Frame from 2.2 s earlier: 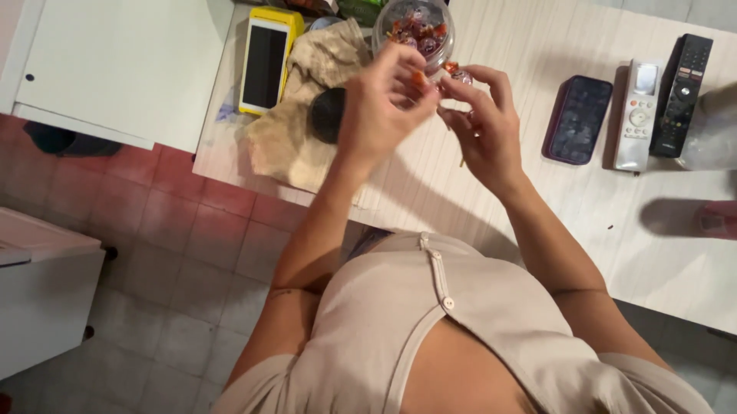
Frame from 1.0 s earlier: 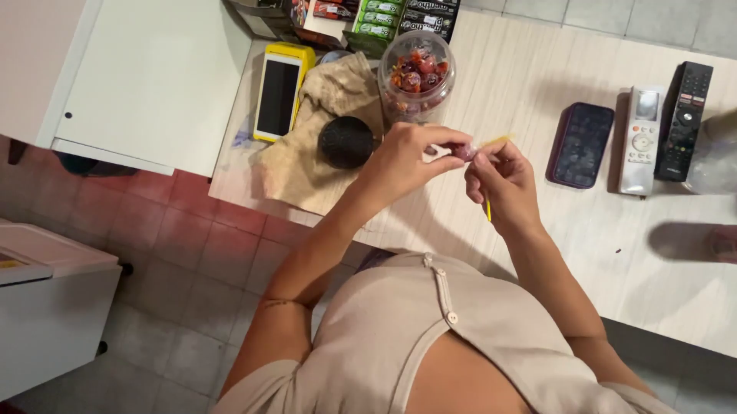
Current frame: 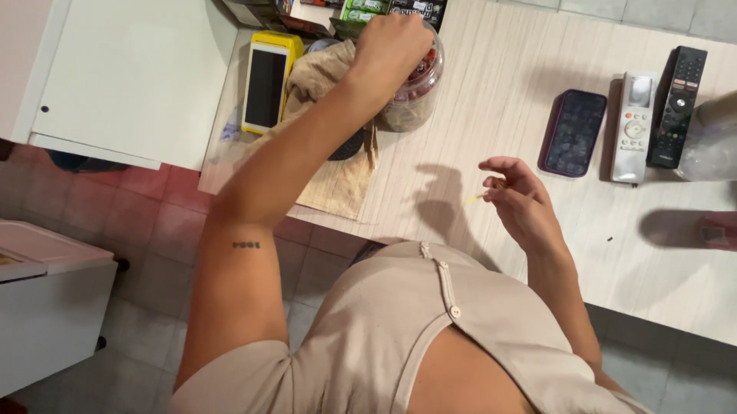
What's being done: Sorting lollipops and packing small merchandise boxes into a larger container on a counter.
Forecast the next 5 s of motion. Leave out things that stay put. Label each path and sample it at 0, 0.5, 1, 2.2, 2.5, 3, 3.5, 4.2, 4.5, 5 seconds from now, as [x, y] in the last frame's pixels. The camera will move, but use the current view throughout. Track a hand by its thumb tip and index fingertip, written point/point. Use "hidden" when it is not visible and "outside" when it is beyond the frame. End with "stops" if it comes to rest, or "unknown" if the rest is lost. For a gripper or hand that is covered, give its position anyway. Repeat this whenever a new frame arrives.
clear plastic lollipop jar: [415, 83] [415, 83] [415, 83] [396, 44] [388, 55] [396, 67] [385, 74] [376, 98] [61, 40] outside
round black jar lid: [349, 144] [349, 144] [332, 130] [401, 23] [393, 23] [394, 36] [419, 31] [394, 50] outside hidden
lollipop with yellow stick: [481, 197] [437, 33] hidden hidden hidden hidden hidden hidden hidden hidden
left hand: [392, 42]/[402, 55] [355, 117]/[364, 107] [340, 163]/[345, 149] [441, 44]/outside [445, 38]/outside [431, 66]/[423, 13] [453, 55]/[433, 4] [418, 88]/[413, 11] [206, 132]/outside outside
right hand: [491, 187]/[489, 167] [429, 43]/[445, 28] [410, 38]/[398, 51] [388, 100]/[421, 47] [396, 102]/[412, 68] [394, 108]/[430, 42] [384, 106]/[426, 50] [364, 112]/[411, 66] [182, 82]/outside outside

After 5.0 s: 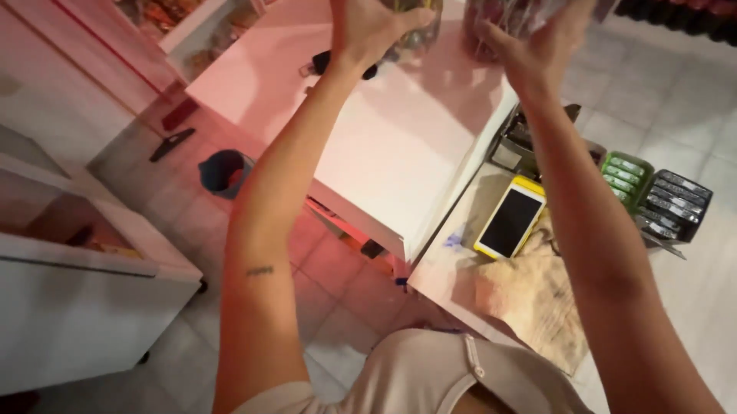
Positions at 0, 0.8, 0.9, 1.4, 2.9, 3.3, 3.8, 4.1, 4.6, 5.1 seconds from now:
clear plastic lollipop jar: [558, 14] [435, 10] [430, 9] outside hidden hidden hidden hidden hidden hidden
clear jar of yellow sweets: [415, 25] outside outside outside hidden hidden hidden hidden hidden hidden
clear jar of pink sweets: [493, 30] [501, 18] [504, 26] [538, 21] hidden hidden hidden hidden hidden hidden
black Mentho Plus display box: [673, 207] [673, 207] [673, 207] [673, 207] [699, 247] [719, 282] outside outside outside outside
left hand: [431, 21]/[397, 2] [431, 21]/outside [427, 42]/outside [376, 290]/[401, 290] outside [736, 326]/outside [728, 371]/outside [724, 374]/outside outside/[731, 333] [736, 363]/[723, 329]
right hand: [482, 27]/outside [472, 38]/outside [477, 51]/[558, 5] [613, 372]/[646, 372] outside outside outside outside outside outside

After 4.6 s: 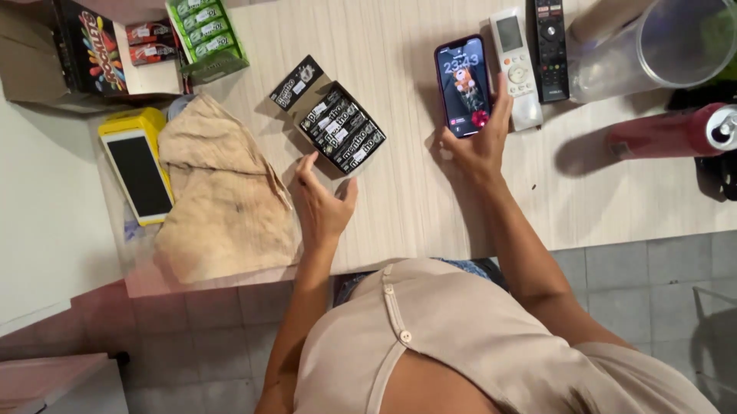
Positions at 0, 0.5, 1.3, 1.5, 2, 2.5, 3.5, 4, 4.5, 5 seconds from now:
black Mentho Plus display box: [341, 129] [342, 126] [341, 126] [343, 126] [343, 126] [343, 126] [336, 132] [317, 188] [316, 195] [316, 195]
black mint candy pack: hidden hidden hidden hidden hidden hidden hidden [314, 171] [314, 169] [362, 120]
left hand: [350, 177]/[314, 154] [348, 170]/[317, 150] [341, 171]/[318, 151] [342, 170]/[319, 151] [342, 169]/[319, 150] [343, 172]/[320, 149] [356, 163]/[313, 112] [320, 184]/[283, 142] [315, 180]/[262, 150] [311, 197]/[297, 158]
right hand: [450, 129]/[503, 75] [442, 124]/[491, 85] [444, 123]/[484, 83] [444, 120]/[483, 81] [438, 127]/[484, 91] [438, 139]/[472, 109] [371, 143]/[373, 107] [341, 172]/[327, 150] [344, 156]/[341, 146] [380, 116]/[371, 99]

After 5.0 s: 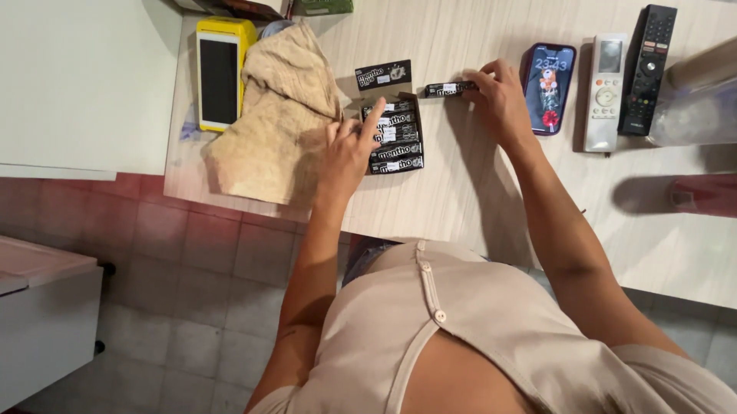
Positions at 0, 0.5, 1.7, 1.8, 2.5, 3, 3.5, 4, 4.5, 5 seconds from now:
black mint candy pack: [394, 133] [426, 124] [454, 96] stops
black mint candy pack: [396, 151] [396, 151] [429, 144] [435, 146] [453, 108] stops
black mint candy pack: hidden hidden hidden hidden hidden [390, 127] [451, 123] stops
black mint candy pack: hidden hidden hidden hidden [397, 107] [397, 107] [397, 107] [395, 112] [432, 125] [455, 137]
left hand: [375, 147]/[382, 101] [411, 130]/[408, 95] [416, 152]/[408, 114] [421, 152]/[413, 115] [388, 173]/[394, 126] [390, 182]/[406, 124] [389, 141]/[392, 106] [386, 125]/[391, 96] [428, 135]/[428, 106] [383, 142]/[384, 106]
right hand: [465, 92]/[463, 73] [439, 127]/[443, 105] [439, 152]/[442, 124] [449, 151]/[451, 133] [472, 110]/[477, 106] [448, 161]/[445, 146] [463, 128]/[461, 125] [468, 118]/[468, 121] [448, 123]/[445, 116] [471, 139]/[467, 132]

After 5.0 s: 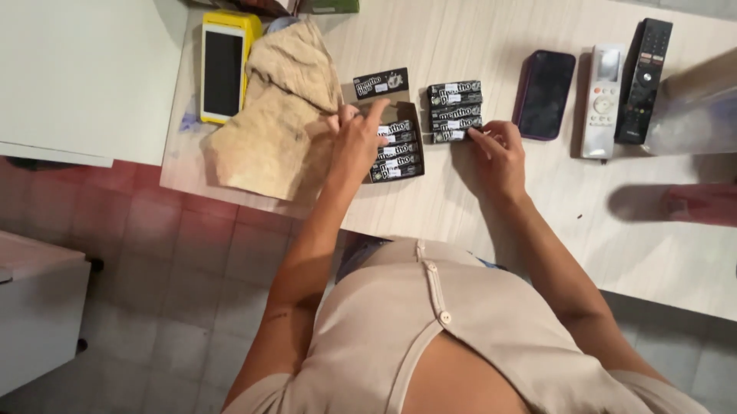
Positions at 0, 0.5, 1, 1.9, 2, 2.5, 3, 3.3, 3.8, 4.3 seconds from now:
black mint candy pack: [391, 128] [433, 148] [458, 150] stops
black mint candy pack: [394, 139] [393, 138] [393, 138] [458, 85] stops
black mint candy pack: [395, 151] [395, 151] [395, 151] [397, 148] [397, 146] [396, 134] [447, 117] [453, 97] stops
black mint candy pack: [396, 162] [396, 162] [396, 162] [396, 162] [396, 162] [396, 162] [396, 162] [400, 158] [404, 152] [461, 113]
left hand: [383, 139]/[386, 103] [426, 157]/[426, 116] [383, 158]/[381, 125] [387, 163]/[380, 138] [388, 162]/[380, 140] [389, 145]/[385, 130] [392, 170]/[395, 141] [388, 175]/[388, 157] [401, 164]/[396, 147] [384, 169]/[402, 139]
right hand: [471, 138]/[467, 131] [442, 153]/[447, 134] [471, 152]/[479, 148] [467, 92]/[469, 74] [467, 91]/[467, 74] [446, 128]/[453, 97] [457, 122]/[459, 109] [463, 102]/[468, 95] [422, 161]/[419, 140] [473, 116]/[473, 101]

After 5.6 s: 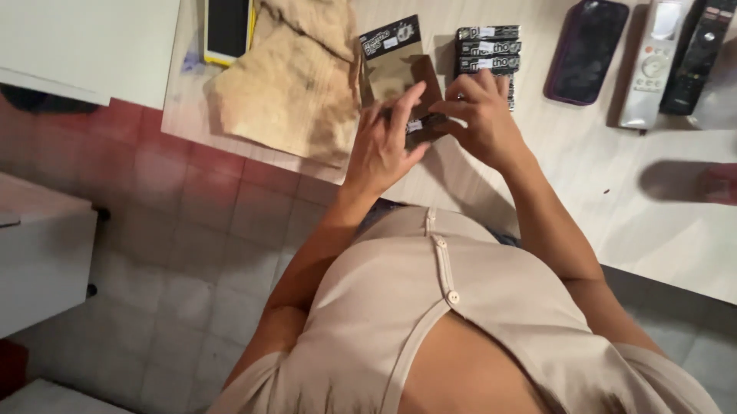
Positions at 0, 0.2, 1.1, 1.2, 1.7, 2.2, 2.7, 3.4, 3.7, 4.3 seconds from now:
black mint candy pack: [488, 33] [488, 33] [488, 33] [488, 33] [488, 33] [488, 33] [488, 33] [481, 39] [407, 79] [410, 92]
black mint candy pack: [488, 48] [488, 48] [488, 48] [488, 48] [488, 48] [480, 52] [407, 97] [414, 105] stops
black mint candy pack: [488, 64] [488, 64] [475, 74] [467, 71] [403, 120] [417, 117] stops
black mint candy pack: [424, 124] [412, 139] [410, 129] [408, 128] [416, 128] stops
left hand: [423, 146]/[420, 91] [408, 154]/[406, 130] [408, 138]/[406, 130] [408, 139]/[406, 131] [403, 132]/[404, 133] [409, 133]/[410, 124] [407, 133]/[407, 129] [409, 134]/[411, 124] [410, 133]/[410, 124] [413, 138]/[411, 116]
right hand: [430, 126]/[430, 108] [425, 138]/[426, 127] [500, 79]/[494, 63] [486, 75]/[483, 66] [426, 114]/[417, 111] [492, 59]/[495, 43] [418, 98]/[418, 92] [495, 34]/[491, 28] [418, 81]/[420, 77] [486, 55]/[487, 29]

